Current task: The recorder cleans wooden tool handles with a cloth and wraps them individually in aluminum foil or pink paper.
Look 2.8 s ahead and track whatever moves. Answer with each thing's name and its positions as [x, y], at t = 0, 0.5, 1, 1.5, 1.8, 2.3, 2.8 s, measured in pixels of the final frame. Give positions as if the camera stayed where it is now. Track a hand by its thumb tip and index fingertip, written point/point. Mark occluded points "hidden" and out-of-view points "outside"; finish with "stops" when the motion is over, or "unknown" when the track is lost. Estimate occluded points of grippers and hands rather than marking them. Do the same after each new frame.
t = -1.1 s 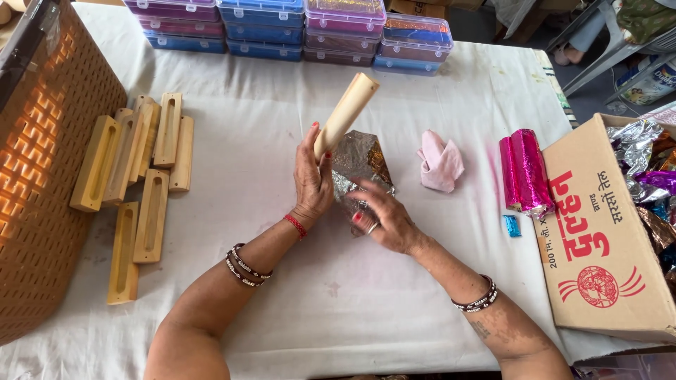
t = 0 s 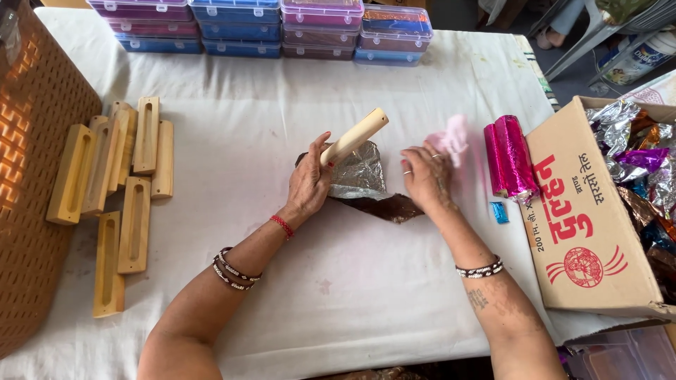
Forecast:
pale wooden handle: [354, 137] [354, 135] [372, 150] [358, 138] [358, 133] [382, 158] [379, 160]
silver and brown foil sheet: [361, 183] [360, 188] [375, 176] [378, 176] [372, 180] stops
light pink cloth: [449, 141] [470, 154] stops
left hand: [325, 167]/[328, 132] [328, 163]/[327, 133] [341, 169]/[343, 137] [332, 164]/[330, 132] [330, 164]/[323, 129] [344, 179]/[345, 155] [347, 180]/[360, 150]
right hand: [404, 163]/[401, 153] [383, 186]/[375, 157] [394, 170]/[399, 139] [383, 181]/[380, 170] [361, 211]/[366, 173] [354, 223]/[345, 185] [356, 217]/[352, 183]

